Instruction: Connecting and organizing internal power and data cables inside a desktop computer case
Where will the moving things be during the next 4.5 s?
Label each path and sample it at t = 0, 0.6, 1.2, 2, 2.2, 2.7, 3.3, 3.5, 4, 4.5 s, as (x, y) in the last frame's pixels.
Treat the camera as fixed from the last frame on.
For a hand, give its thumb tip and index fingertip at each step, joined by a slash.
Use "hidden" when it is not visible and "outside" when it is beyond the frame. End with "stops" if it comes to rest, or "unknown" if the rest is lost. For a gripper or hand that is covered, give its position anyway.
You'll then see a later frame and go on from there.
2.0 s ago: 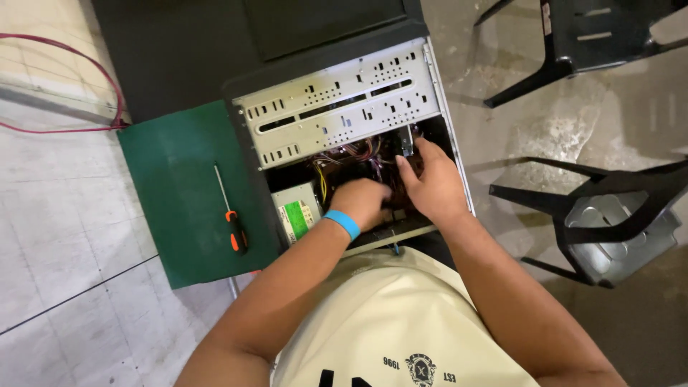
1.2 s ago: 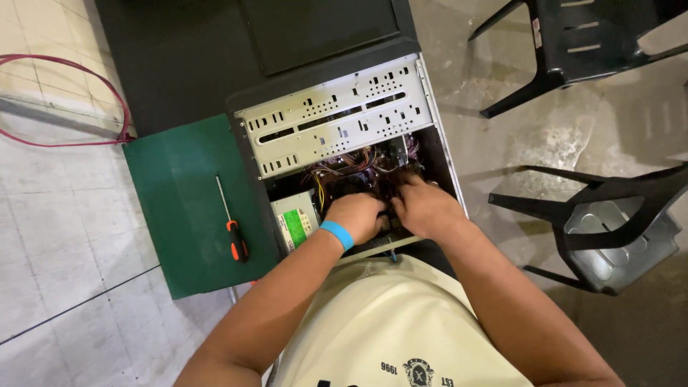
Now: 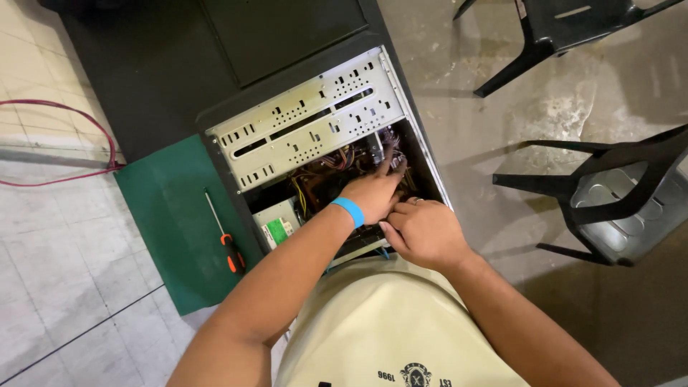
black cable with small blue and black connectors: hidden hidden hidden hidden hidden hidden hidden hidden (409, 158) (370, 173)
left hand: (398, 198)/(404, 164) (400, 193)/(398, 164) (403, 141)/(404, 151) (398, 146)/(402, 152) (399, 148)/(404, 152) (401, 145)/(407, 151) (403, 144)/(408, 153) (405, 142)/(411, 151) (407, 164)/(410, 163) (380, 176)/(378, 163)
right hand: (383, 227)/(397, 230) (386, 220)/(392, 227) (443, 200)/(426, 206) (448, 203)/(428, 206) (449, 204)/(430, 208) (454, 210)/(431, 210) (454, 210)/(431, 210) (452, 210)/(429, 209) (451, 202)/(428, 206) (412, 187)/(401, 200)

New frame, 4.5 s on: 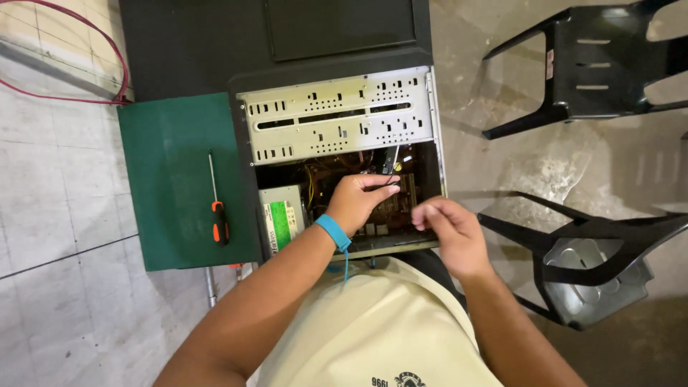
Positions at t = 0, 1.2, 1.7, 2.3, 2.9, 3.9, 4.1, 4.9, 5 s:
left hand: (397, 188)/(398, 175) (381, 193)/(384, 184) (378, 187)/(377, 180) (375, 186)/(374, 182) (374, 187)/(376, 182) (369, 182)/(373, 185) (372, 183)/(374, 186) (378, 184)/(379, 183) (378, 184)/(379, 183)
right hand: (426, 207)/(412, 217) (387, 191)/(388, 186) (393, 184)/(390, 182) (387, 189)/(386, 186) (387, 193)/(385, 188) (384, 189)/(382, 187) (383, 186)/(381, 186) (388, 188)/(386, 190) (388, 187)/(387, 191)

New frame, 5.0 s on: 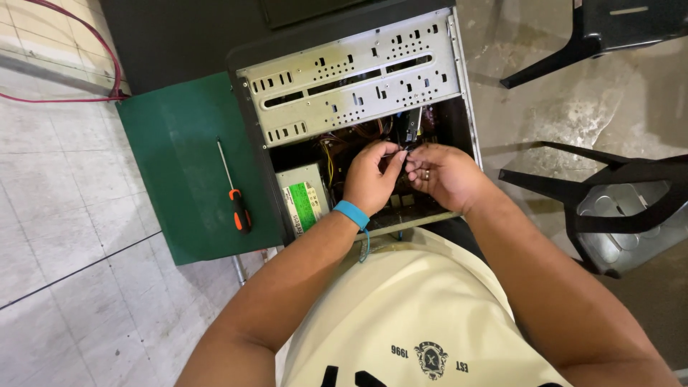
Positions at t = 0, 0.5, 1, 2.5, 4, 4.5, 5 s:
left hand: (402, 152)/(402, 150) (390, 149)/(398, 155) (397, 150)/(402, 152) (395, 162)/(395, 159) (400, 169)/(402, 158) (399, 159)/(400, 154) (400, 161)/(401, 154)

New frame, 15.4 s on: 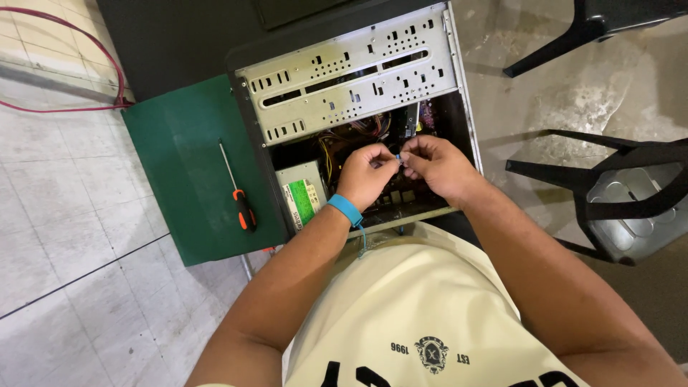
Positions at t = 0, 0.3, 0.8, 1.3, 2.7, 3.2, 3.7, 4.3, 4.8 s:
left hand: (394, 162)/(398, 162) (396, 163)/(398, 159) (398, 160)/(399, 157) (390, 154)/(394, 153) (399, 161)/(396, 158) (399, 159)/(395, 157) (392, 154)/(393, 152) stops

